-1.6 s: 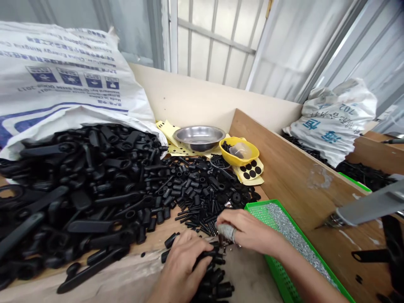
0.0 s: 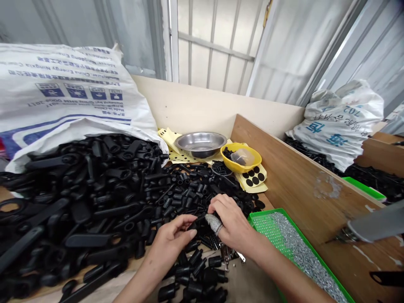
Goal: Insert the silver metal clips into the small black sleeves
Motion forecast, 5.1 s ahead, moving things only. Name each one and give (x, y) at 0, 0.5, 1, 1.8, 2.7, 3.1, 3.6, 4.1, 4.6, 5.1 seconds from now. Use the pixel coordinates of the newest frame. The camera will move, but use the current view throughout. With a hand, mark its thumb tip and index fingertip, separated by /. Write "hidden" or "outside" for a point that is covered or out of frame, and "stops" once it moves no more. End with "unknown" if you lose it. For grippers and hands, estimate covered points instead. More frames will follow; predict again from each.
small black sleeve: (193, 226) (193, 253) (192, 255) (188, 262) (187, 263) (188, 264) (187, 263) (186, 259) stops
left hand: (194, 230)/(197, 222) (193, 260)/(195, 248) (190, 261)/(195, 247) (184, 269)/(194, 255) (183, 269)/(193, 261) (186, 261)/(193, 259) (181, 269)/(190, 262) (182, 259)/(188, 252) (184, 253)/(192, 250) (183, 258)/(188, 250)
right hand: (217, 217)/(211, 219) (208, 248)/(208, 252) (208, 252)/(200, 250) (201, 261)/(201, 276) (201, 265)/(197, 280) (201, 275)/(198, 275) (194, 257)/(194, 275) (202, 263)/(196, 271) (208, 260)/(203, 263) (207, 264)/(197, 270)

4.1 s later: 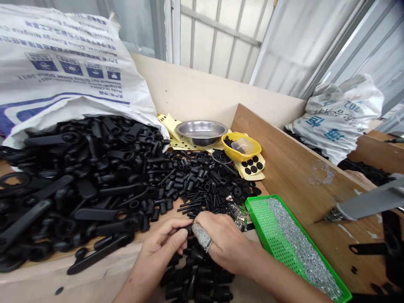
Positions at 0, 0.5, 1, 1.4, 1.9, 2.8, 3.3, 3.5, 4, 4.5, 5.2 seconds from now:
small black sleeve: (190, 231) (190, 230) (189, 229) (189, 229) (191, 231) (190, 233) (186, 231) (185, 233) (162, 241) (169, 240) hidden
left hand: (187, 231)/(191, 225) (189, 225)/(195, 224) (187, 229)/(192, 224) (188, 226)/(192, 223) (188, 235)/(195, 227) (188, 227)/(192, 227) (182, 231)/(187, 227) (185, 233)/(191, 228) (161, 242)/(168, 237) (167, 246)/(177, 236) (160, 241)/(167, 238)
right hand: (204, 234)/(199, 240) (209, 233)/(205, 235) (209, 236)/(200, 240) (206, 235)/(202, 237) (202, 231)/(205, 244) (200, 242)/(199, 242) (198, 236)/(193, 244) (200, 239)/(194, 240) (210, 216)/(203, 218) (191, 244)/(181, 241) (181, 213)/(178, 212)

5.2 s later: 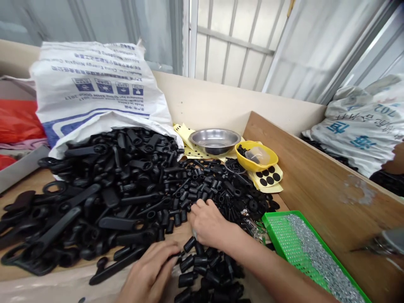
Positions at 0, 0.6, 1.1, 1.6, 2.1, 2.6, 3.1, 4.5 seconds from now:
small black sleeve: hidden hidden (207, 193) (215, 218) (217, 240) (218, 249) (217, 254) (218, 262)
left hand: (176, 258)/(183, 255) (204, 198)/(206, 194) (208, 198)/(210, 190) (216, 222)/(215, 214) (219, 237)/(219, 232) (222, 250)/(222, 242) (218, 262)/(224, 251) (214, 271)/(222, 259)
right hand: (196, 227)/(192, 224) (220, 196)/(220, 198) (226, 194)/(227, 194) (231, 219)/(227, 219) (233, 244)/(227, 241) (236, 256)/(231, 261) (230, 256)/(231, 270) (231, 267)/(232, 280)

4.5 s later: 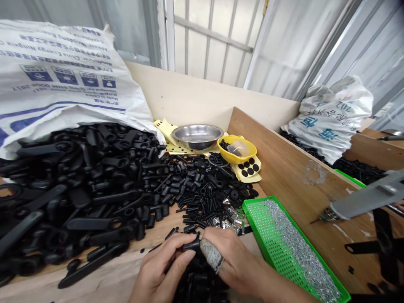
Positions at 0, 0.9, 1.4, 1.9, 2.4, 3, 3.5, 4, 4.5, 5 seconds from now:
small black sleeve: hidden hidden hidden hidden hidden (180, 194) (186, 211) (190, 223) (190, 225) (192, 231)
left hand: (190, 254)/(198, 242) (197, 252)/(198, 247) (194, 258)/(201, 251) unknown
right hand: (206, 249)/(207, 259) (207, 265)/(203, 260) (208, 261)/(206, 267) (201, 244)/(193, 244) (175, 217)/(173, 217) (196, 196)/(194, 198) (199, 208)/(194, 208) (203, 222)/(201, 228) (205, 233)/(203, 239) (204, 233)/(203, 246)

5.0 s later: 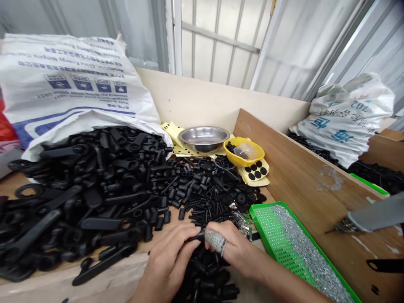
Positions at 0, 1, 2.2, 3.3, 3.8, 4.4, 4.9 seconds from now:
small black sleeve: hidden hidden hidden hidden (190, 220) (194, 224) (197, 228)
left hand: (195, 242)/(201, 236) (196, 237)/(198, 235) (197, 239)/(199, 238) (179, 214)/(186, 211) (188, 222)/(194, 217) (192, 227)/(197, 221) (195, 231)/(200, 225)
right hand: (212, 239)/(211, 252) (214, 248)/(210, 253) (209, 254)/(206, 258) (201, 217)/(199, 216) (208, 224)/(203, 225) (206, 225)/(209, 235) (209, 231)/(210, 238)

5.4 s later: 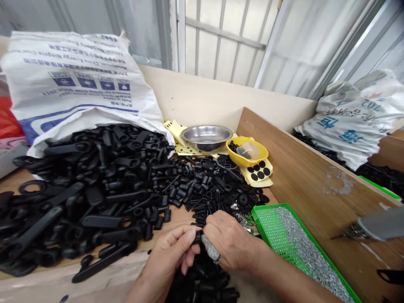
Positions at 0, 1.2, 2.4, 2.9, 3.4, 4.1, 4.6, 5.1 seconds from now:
small black sleeve: hidden hidden (197, 219) (199, 226) (201, 230) (199, 229) (199, 232) (185, 220)
left hand: (199, 228)/(202, 232) (163, 224)/(174, 223) (198, 220)/(198, 214) (198, 224)/(200, 220) (200, 227)/(202, 223) (200, 230)/(201, 223) (200, 231)/(202, 228) (185, 218)/(188, 215)
right hand: (209, 242)/(209, 247) (196, 218)/(194, 218) (205, 207)/(196, 203) (215, 227)/(213, 234) (212, 235)/(211, 240) (209, 235)/(209, 250) (212, 236)/(214, 247) (200, 226)/(197, 229)

